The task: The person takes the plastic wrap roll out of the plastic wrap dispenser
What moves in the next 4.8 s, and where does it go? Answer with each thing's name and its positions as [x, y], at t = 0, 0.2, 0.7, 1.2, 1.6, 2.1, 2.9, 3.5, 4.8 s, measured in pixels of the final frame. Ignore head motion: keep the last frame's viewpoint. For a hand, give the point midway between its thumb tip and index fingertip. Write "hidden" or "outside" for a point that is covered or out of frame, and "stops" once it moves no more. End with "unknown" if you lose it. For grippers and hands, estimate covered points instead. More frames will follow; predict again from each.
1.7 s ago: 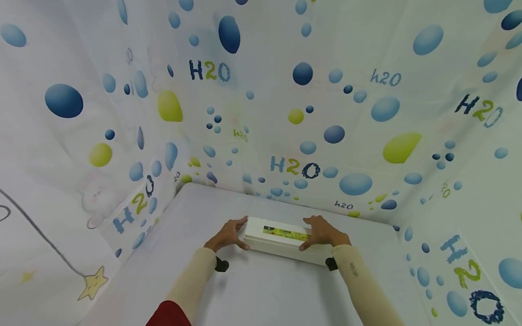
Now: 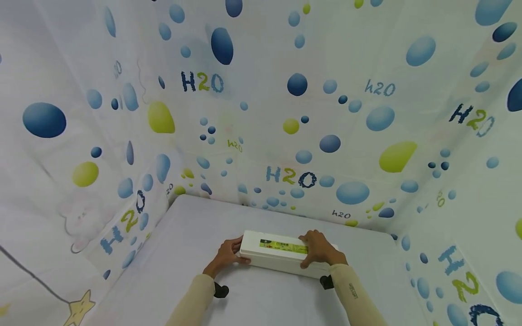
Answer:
white dispenser lid with yellow-green label: [288, 247] [288, 248] [290, 248] [293, 244] [296, 243] [299, 243] [304, 242] [307, 242] [315, 242]
right hand: [293, 252] [293, 254] [296, 254] [300, 251] [301, 250] [304, 250] [307, 250] [309, 251] [315, 255]

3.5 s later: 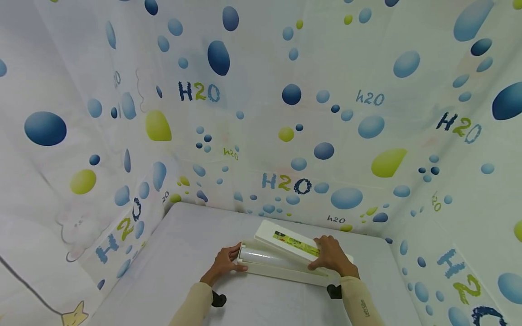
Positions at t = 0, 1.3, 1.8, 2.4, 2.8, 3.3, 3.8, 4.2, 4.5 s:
white dispenser lid with yellow-green label: [303, 246] [310, 246] [311, 245] [316, 245] [319, 246] [323, 246] [325, 246] stops
right hand: [304, 255] [310, 259] [311, 258] [315, 256] [318, 260] [322, 258] [324, 262] stops

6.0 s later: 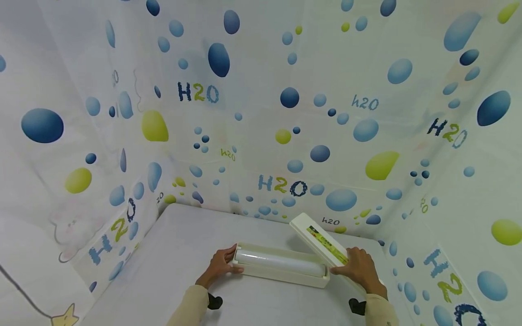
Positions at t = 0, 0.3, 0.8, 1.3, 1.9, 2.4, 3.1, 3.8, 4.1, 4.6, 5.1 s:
white dispenser lid with yellow-green label: [333, 251] [334, 251] [336, 253] [337, 253] [340, 254] [342, 256] [344, 256] [348, 256] [349, 257] stops
right hand: [331, 264] [332, 265] [334, 267] [336, 267] [338, 268] [340, 271] [341, 272] [343, 273] [344, 274] stops

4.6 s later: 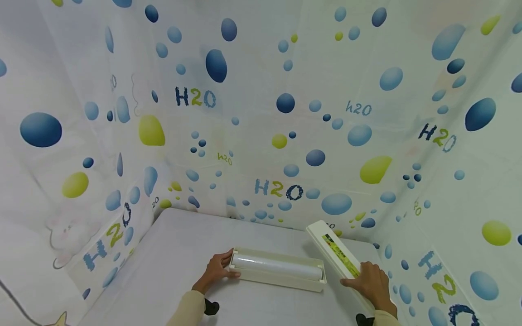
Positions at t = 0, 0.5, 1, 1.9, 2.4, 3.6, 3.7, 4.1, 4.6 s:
white dispenser lid with yellow-green label: [346, 261] [346, 262] [351, 263] [355, 266] [355, 267] [357, 272] stops
right hand: [342, 278] [343, 279] [347, 280] [350, 284] [352, 285] [354, 290] [354, 290] [355, 293] [355, 295]

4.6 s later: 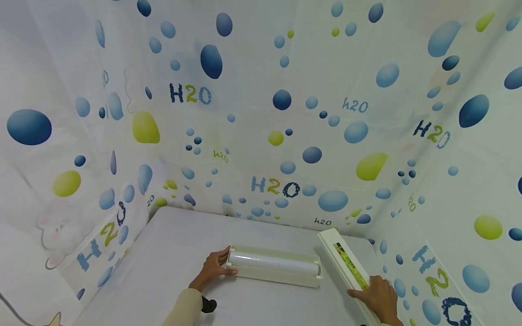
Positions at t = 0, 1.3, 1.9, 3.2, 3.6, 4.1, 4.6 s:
white dispenser lid with yellow-green label: [353, 271] [351, 277] [350, 280] [349, 287] stops
right hand: [351, 290] [351, 298] [350, 302] [349, 310] [349, 312] stops

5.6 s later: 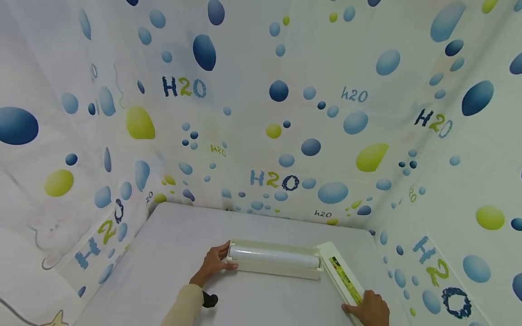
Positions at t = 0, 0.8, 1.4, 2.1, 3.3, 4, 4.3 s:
right hand: [347, 308] [347, 310] [348, 285] [321, 215] [294, 259] stops

